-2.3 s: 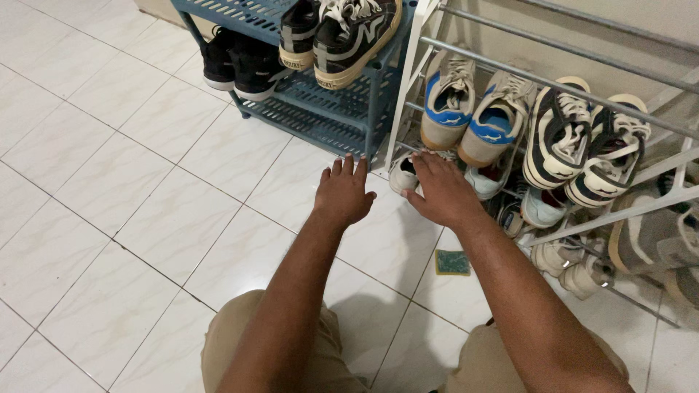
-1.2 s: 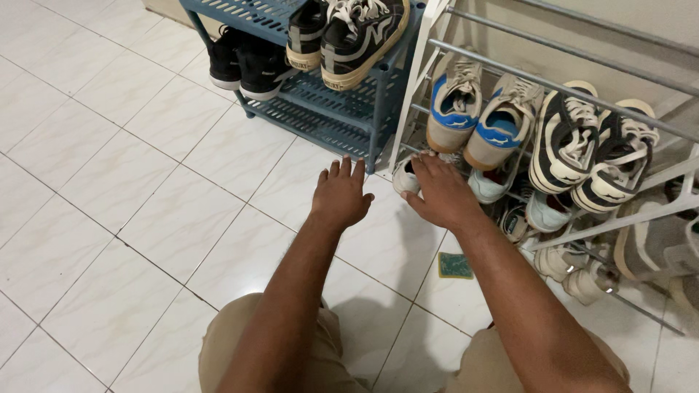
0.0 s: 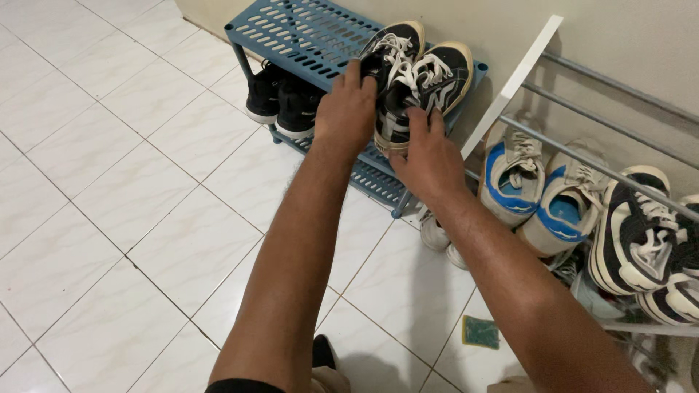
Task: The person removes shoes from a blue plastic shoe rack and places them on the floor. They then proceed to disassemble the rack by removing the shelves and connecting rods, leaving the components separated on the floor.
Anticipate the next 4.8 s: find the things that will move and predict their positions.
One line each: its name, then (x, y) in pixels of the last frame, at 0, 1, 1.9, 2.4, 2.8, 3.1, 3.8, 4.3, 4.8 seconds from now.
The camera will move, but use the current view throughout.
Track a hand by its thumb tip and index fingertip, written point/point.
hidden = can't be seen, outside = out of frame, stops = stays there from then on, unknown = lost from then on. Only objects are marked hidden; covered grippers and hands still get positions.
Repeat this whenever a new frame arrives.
black sneaker with white laces and cream sole: (386, 59) (141, 236) (158, 206) (159, 195) (143, 207) stops
black sneaker with white laces and cream sole: (426, 93) (231, 192) (186, 195) (194, 190) (166, 190) stops
black sneaker with black laces and white sole: (265, 93) (265, 93) (265, 93) (265, 93) (265, 93) (265, 93) (260, 109) (202, 167) (162, 243)
black sneaker with black laces and white sole: (298, 107) (298, 107) (298, 107) (298, 107) (298, 107) (298, 107) (294, 136) (248, 173) (199, 225)
left hand: (366, 103)/(368, 82) (235, 222)/(224, 214) (237, 247)/(238, 241) (243, 249)/(243, 244) (245, 243)/(229, 241) (259, 170)/(247, 139) (266, 148)/(268, 137) (221, 216)/(217, 202) (197, 275)/(191, 270)
right hand: (392, 157)/(413, 109) (288, 238)/(285, 198) (263, 242)/(258, 226) (271, 242)/(267, 231) (263, 231)/(258, 214) (282, 168)/(291, 140) (298, 170)/(309, 150) (263, 221)/(265, 199) (235, 258)/(223, 242)

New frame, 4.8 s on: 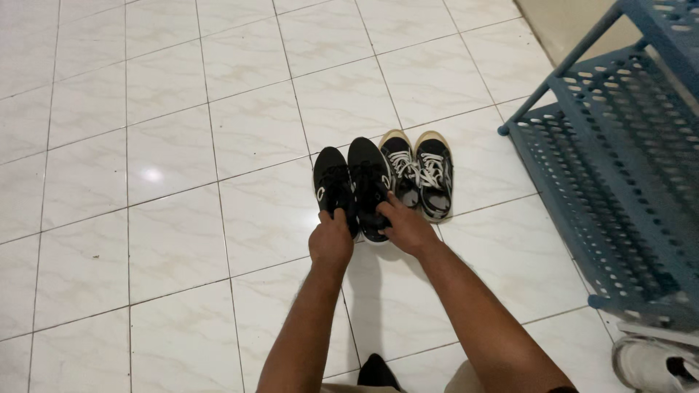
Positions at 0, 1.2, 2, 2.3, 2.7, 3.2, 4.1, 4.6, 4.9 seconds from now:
black sneaker with white laces and cream sole: (402, 171) (406, 156) (411, 163) stops
black sneaker with white laces and cream sole: (434, 175) (438, 157) (442, 159) stops
black sneaker with black laces and white sole: (333, 188) (338, 166) (330, 164) (338, 172) stops
black sneaker with black laces and white sole: (370, 186) (374, 165) (367, 163) (372, 166) stops
blue plastic shoe rack: (623, 164) (623, 164) (623, 164) (623, 164) (623, 164) (698, 189) (687, 174) (619, 224) (644, 284)
left hand: (342, 230)/(338, 222) (359, 215)/(349, 190) (371, 207)/(352, 189) (381, 214)/(354, 184) (492, 222)/(461, 182) (547, 251)/(511, 211) (672, 221)/(643, 209) (540, 251)/(543, 248) (541, 292)/(549, 286)
right hand: (383, 233)/(380, 212) (410, 215)/(419, 181) (415, 219)/(439, 200) (447, 236)/(475, 207) (581, 279)/(626, 252) outside (643, 280)/(634, 269) (668, 347)/(697, 336) (650, 372)/(651, 349)

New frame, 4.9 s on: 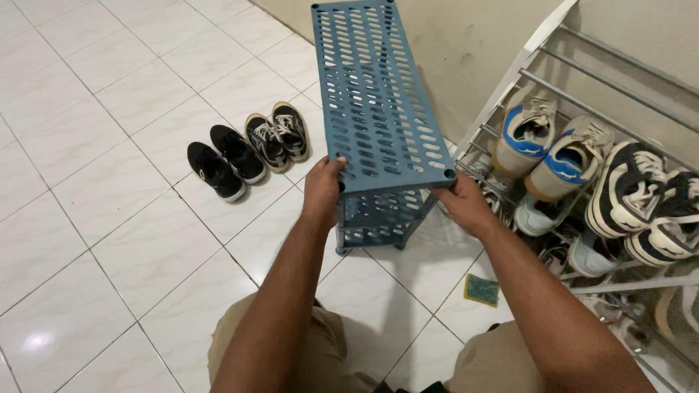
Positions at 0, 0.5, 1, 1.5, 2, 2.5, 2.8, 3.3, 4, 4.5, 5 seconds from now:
blue plastic shoe rack: (377, 122) (381, 133) (377, 134) (369, 134) (359, 133) (395, 136) (394, 133) (405, 147) (365, 157) stops
left hand: (342, 159)/(348, 156) (327, 173)/(337, 168) (322, 170)/(329, 171) (417, 216)/(408, 171) (395, 209)/(403, 176) (343, 191)/(310, 151) (349, 183)/(348, 171) (378, 190)/(373, 186) (397, 221)/(389, 214) (410, 245)/(409, 229) (412, 262)/(409, 242)
right hand: (431, 188)/(426, 175) (434, 195)/(433, 176) (423, 205)/(423, 184) (415, 214)/(415, 190) (404, 214)/(398, 196) (438, 208)/(443, 194) (426, 205)/(462, 151) (421, 224)/(450, 184) (421, 245)/(448, 210) (421, 248)/(411, 215) (426, 264)/(419, 231)

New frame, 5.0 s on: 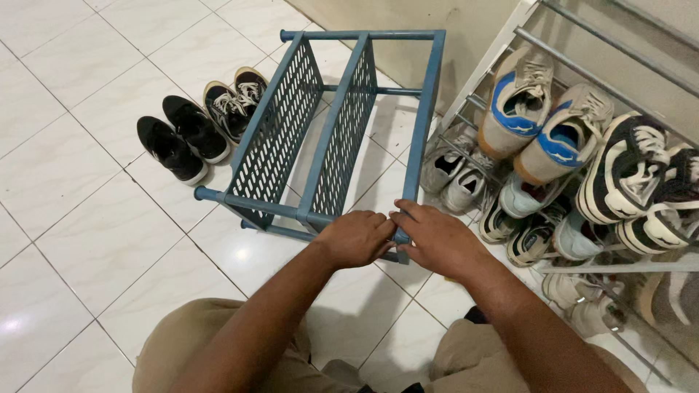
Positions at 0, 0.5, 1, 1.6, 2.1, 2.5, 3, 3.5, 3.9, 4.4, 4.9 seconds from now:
beige sneaker with blue trim: (518, 104) (518, 104) (518, 104) (496, 98) (429, 131) (241, 136) (110, 171) (135, 189) (146, 184) (125, 195) (125, 195)
beige sneaker with blue trim: (565, 134) (565, 134) (565, 134) (541, 126) (472, 170) (298, 124) (146, 148) (159, 167) (174, 167) (148, 172) (148, 172)
left hand: (390, 247)/(387, 227) (399, 246)/(394, 239) (457, 172)/(457, 131) (480, 152)/(483, 120) (432, 173)/(427, 145) (278, 171)/(258, 147) (157, 193)/(136, 189) (170, 208)/(160, 206) (171, 208)/(165, 204) (188, 176)/(160, 162) (384, 212)/(382, 190)
right hand: (404, 250)/(396, 216) (420, 248)/(415, 227) (515, 165)/(559, 131) (505, 177)/(533, 152) (462, 206)/(487, 170) (320, 183)/(322, 141) (188, 192)/(174, 168) (191, 198)/(182, 183) (204, 196)/(199, 184) (216, 183)/(211, 166) (431, 219)/(431, 206)

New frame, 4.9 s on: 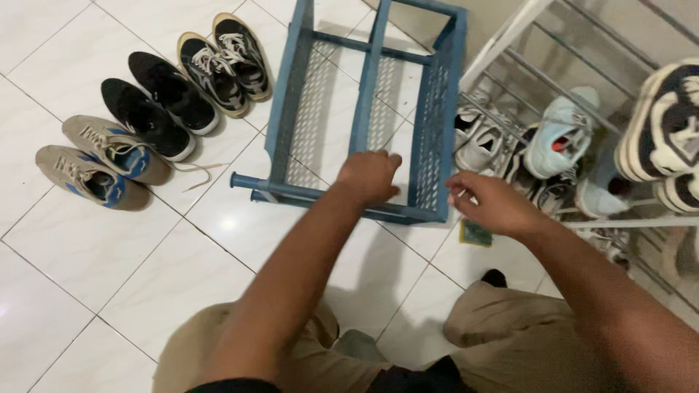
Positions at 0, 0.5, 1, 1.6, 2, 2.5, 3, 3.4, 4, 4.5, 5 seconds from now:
blue plastic shoe rack: (366, 109) (366, 109) (350, 138) (343, 137) (342, 135) (345, 130) (348, 128) (346, 128) (342, 123) (357, 89) (368, 90)
left hand: (395, 194)/(390, 169) (414, 223)/(389, 207) (433, 239)/(419, 222) (431, 247)/(417, 227) (436, 244)/(415, 226) (443, 230)/(430, 214) (458, 233)/(447, 204) (463, 230)/(451, 203) (472, 208)/(448, 191) (380, 138)/(372, 138) (314, 157)/(281, 134)
right hand: (451, 200)/(448, 184) (459, 250)/(456, 212) (446, 246)/(442, 218) (446, 254)/(442, 226) (446, 251)/(446, 226) (448, 240)/(451, 203) (457, 233)/(456, 190) (459, 224)/(457, 185) (466, 221)/(501, 154) (506, 161)/(474, 148) (499, 132)/(467, 128)

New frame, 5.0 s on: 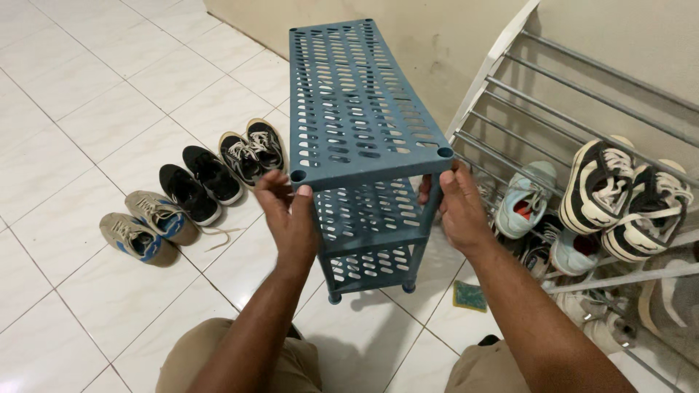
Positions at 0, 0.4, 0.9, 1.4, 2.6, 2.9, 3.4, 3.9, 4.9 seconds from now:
blue plastic shoe rack: (360, 147) (333, 145) (329, 145) (338, 143) (376, 142) (370, 151) (333, 169) (332, 194) (329, 193)
left hand: (303, 186)/(281, 170) (399, 210)/(398, 207) (390, 182)/(411, 194) (405, 182)/(421, 204) (359, 221)/(363, 211) (339, 193)/(339, 175) (361, 205)/(357, 186) (403, 265)/(396, 244) (392, 289)/(377, 269)
right hand: (448, 173)/(429, 172) (418, 186)/(405, 170) (412, 182)/(402, 172) (434, 179)/(420, 178) (423, 222)/(428, 225) (397, 236)/(411, 232) (398, 272)/(428, 274) (414, 272)/(404, 237) (397, 286)/(404, 266)

